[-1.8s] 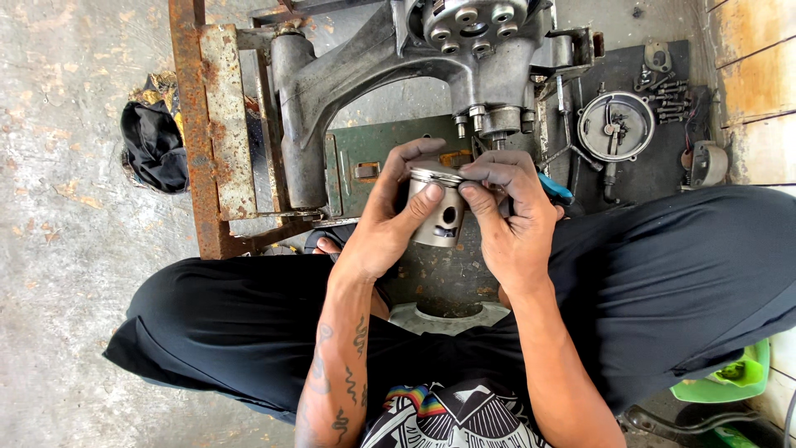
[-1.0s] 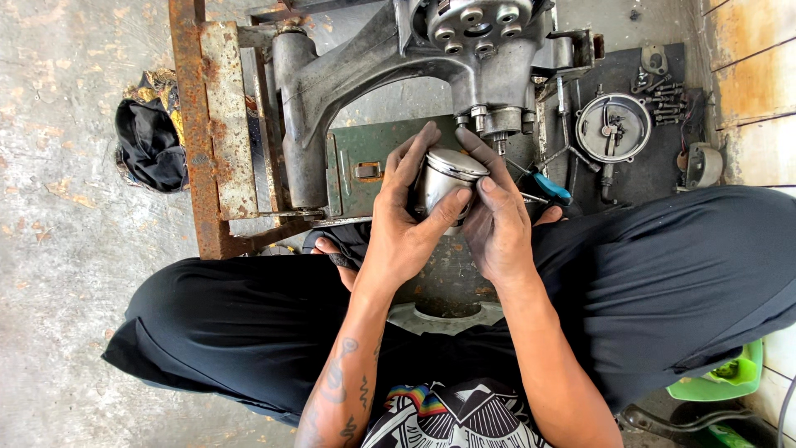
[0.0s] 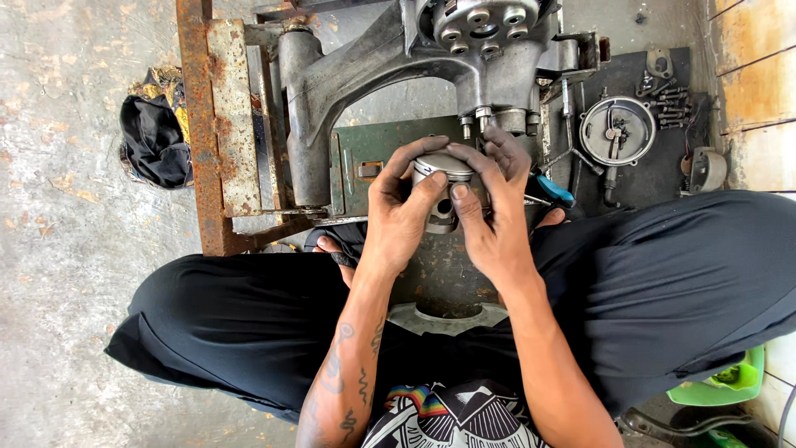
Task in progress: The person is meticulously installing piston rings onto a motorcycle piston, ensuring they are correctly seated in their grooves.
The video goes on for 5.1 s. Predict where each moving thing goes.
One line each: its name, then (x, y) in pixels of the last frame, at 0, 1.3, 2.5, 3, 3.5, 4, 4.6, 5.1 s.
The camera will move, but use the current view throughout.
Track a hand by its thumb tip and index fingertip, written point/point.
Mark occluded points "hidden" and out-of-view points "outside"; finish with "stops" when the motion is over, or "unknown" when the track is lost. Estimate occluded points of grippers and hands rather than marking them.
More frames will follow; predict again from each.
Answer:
silver metal piston with rings: (442, 190) (440, 185) (430, 194) (438, 167) (449, 168) (445, 168) (449, 171) (455, 180)
left hand: (441, 174)/(441, 136) (452, 184)/(447, 136) (436, 178)/(436, 149) (446, 177)/(438, 146) (460, 192)/(469, 157) (458, 191)/(472, 153) (461, 182)/(427, 129) (440, 166)/(445, 121)
right hand: (460, 184)/(456, 146) (457, 181)/(465, 180) (465, 188)/(465, 161) (470, 179)/(467, 144) (476, 195)/(481, 151) (473, 192)/(468, 146) (462, 201)/(474, 135) (492, 184)/(494, 129)

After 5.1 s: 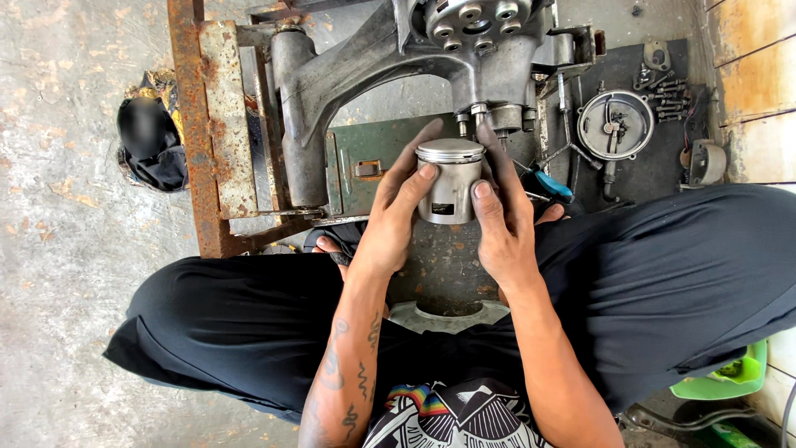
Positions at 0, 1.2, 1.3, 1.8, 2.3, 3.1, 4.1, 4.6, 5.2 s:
silver metal piston with rings: (449, 182) (451, 170) (452, 170) (442, 188) (445, 194) (434, 188) (436, 198) (434, 203) (449, 182)
left hand: (433, 168)/(438, 122) (461, 194)/(445, 128) (462, 192)/(446, 128) (436, 171)/(438, 128) (430, 177)/(453, 137) (425, 182)/(430, 141) (434, 174)/(442, 138) (442, 183)/(449, 148) (464, 199)/(447, 125)
right hand: (486, 184)/(487, 130) (464, 179)/(472, 155) (464, 177)/(468, 156) (466, 177)/(482, 150) (453, 186)/(467, 136) (448, 182)/(462, 177) (467, 183)/(473, 169) (462, 187)/(468, 182) (480, 177)/(488, 169)

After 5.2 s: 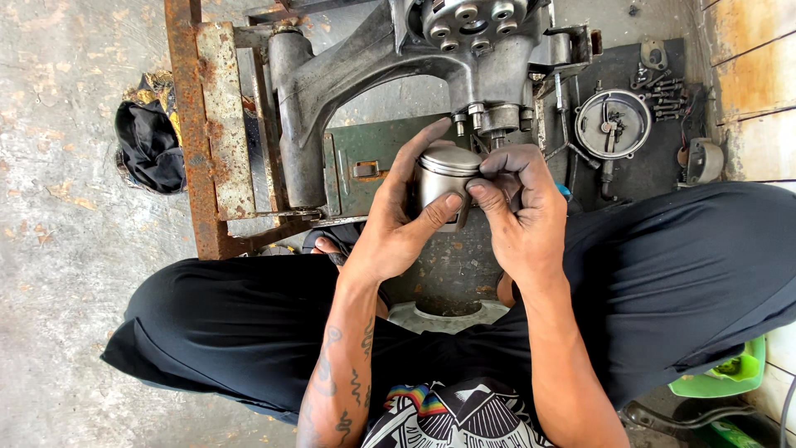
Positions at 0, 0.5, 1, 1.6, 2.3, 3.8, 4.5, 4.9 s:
silver metal piston with rings: (446, 182) (443, 190) (453, 173) (455, 176) (444, 175) (440, 175) (448, 174) (432, 197)
left hand: (461, 198)/(443, 125) (449, 214)/(445, 149) (458, 201)/(461, 163) (451, 187)/(456, 147) (461, 223)/(474, 182) (457, 220)/(468, 206) (434, 183)/(419, 131) (422, 182)/(440, 133)
right hand: (477, 176)/(485, 169) (440, 230)/(462, 144) (418, 198)/(486, 165) (429, 192)/(486, 157) (477, 202)/(466, 157) (469, 218)/(478, 144) (448, 200)/(483, 133) (461, 201)/(462, 159)

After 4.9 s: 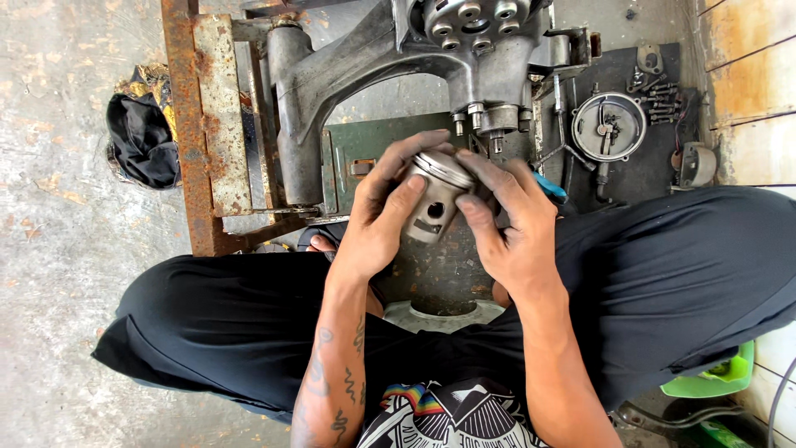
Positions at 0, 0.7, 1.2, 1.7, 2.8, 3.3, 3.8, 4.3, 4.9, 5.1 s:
silver metal piston with rings: (434, 195) (432, 190) (448, 182) (448, 184) (412, 180) (437, 171) (446, 164) (421, 169) (393, 175) (407, 183)
left hand: (424, 181)/(443, 131) (444, 186)/(443, 136) (449, 179)/(433, 115) (451, 194)/(446, 120) (427, 204)/(411, 123) (454, 210)/(409, 115) (434, 197)/(440, 166) (437, 197)/(437, 157) (375, 173)/(380, 145) (373, 161)/(389, 150)
right hand: (464, 200)/(464, 158) (452, 187)/(463, 152) (468, 186)/(470, 139) (468, 198)/(476, 142) (440, 192)/(439, 188) (468, 200)/(465, 130) (474, 209)/(481, 137) (448, 200)/(456, 189) (427, 190)/(431, 166) (412, 208)/(420, 161)

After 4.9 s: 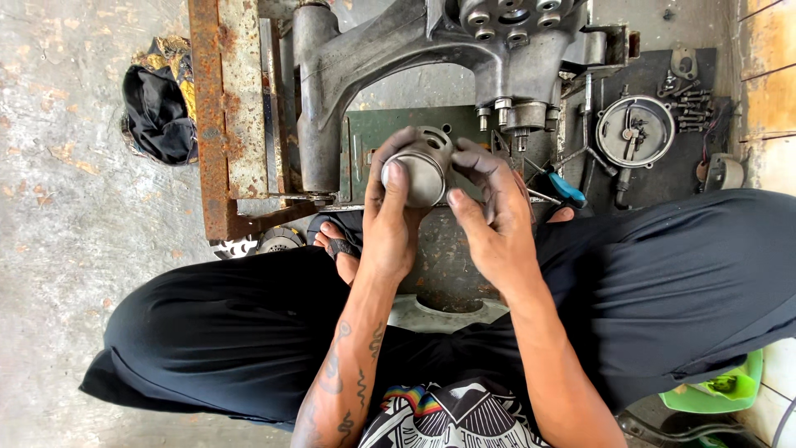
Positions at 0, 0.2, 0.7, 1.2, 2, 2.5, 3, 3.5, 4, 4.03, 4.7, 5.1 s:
silver metal piston with rings: (418, 168) (431, 178) (446, 178) (448, 183) (446, 183) (444, 179) (448, 191) (464, 177) (455, 192) (454, 191) (456, 173) (455, 177)
left hand: (400, 165)/(406, 136) (398, 152)/(413, 142) (442, 201)/(451, 122) (467, 220)/(443, 118) (471, 215)/(439, 126) (469, 216)/(438, 148) (419, 197)/(430, 148) (471, 212)/(460, 124) (474, 211)/(455, 157) (474, 211)/(453, 156) (449, 180)/(447, 139) (444, 173)/(444, 147)
right hand: (452, 186)/(458, 161) (436, 205)/(447, 156) (455, 192)/(474, 148) (467, 200)/(481, 171) (467, 193)/(481, 166) (474, 195)/(481, 161) (483, 202)/(463, 162) (505, 170)/(467, 154) (507, 190)/(509, 166) (505, 190)/(505, 166) (475, 194)/(489, 142) (472, 195)/(490, 151)

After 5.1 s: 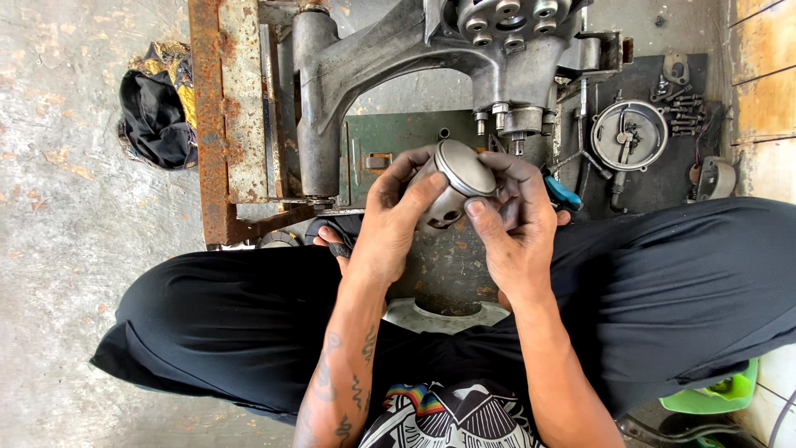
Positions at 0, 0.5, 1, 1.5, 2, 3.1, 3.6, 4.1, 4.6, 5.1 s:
silver metal piston with rings: (455, 182) (460, 190) (458, 188) (464, 186) (448, 205) (468, 184) (471, 188) (481, 190) (484, 192) (450, 181)
left hand: (444, 177)/(444, 152) (428, 152)/(439, 164) (439, 142)/(466, 168) (469, 187)/(465, 128) (459, 204)/(464, 152) (477, 190)/(465, 140) (482, 188)/(471, 140) (494, 196)/(471, 118) (486, 205)/(480, 120) (464, 207)/(448, 113)
right hand: (472, 200)/(489, 156) (464, 201)/(491, 148) (497, 189)/(493, 146) (507, 184)/(510, 163) (487, 206)/(487, 182) (495, 188)/(492, 138) (501, 192)/(494, 137) (506, 205)/(490, 146) (505, 211)/(501, 143) (481, 196)/(469, 185)

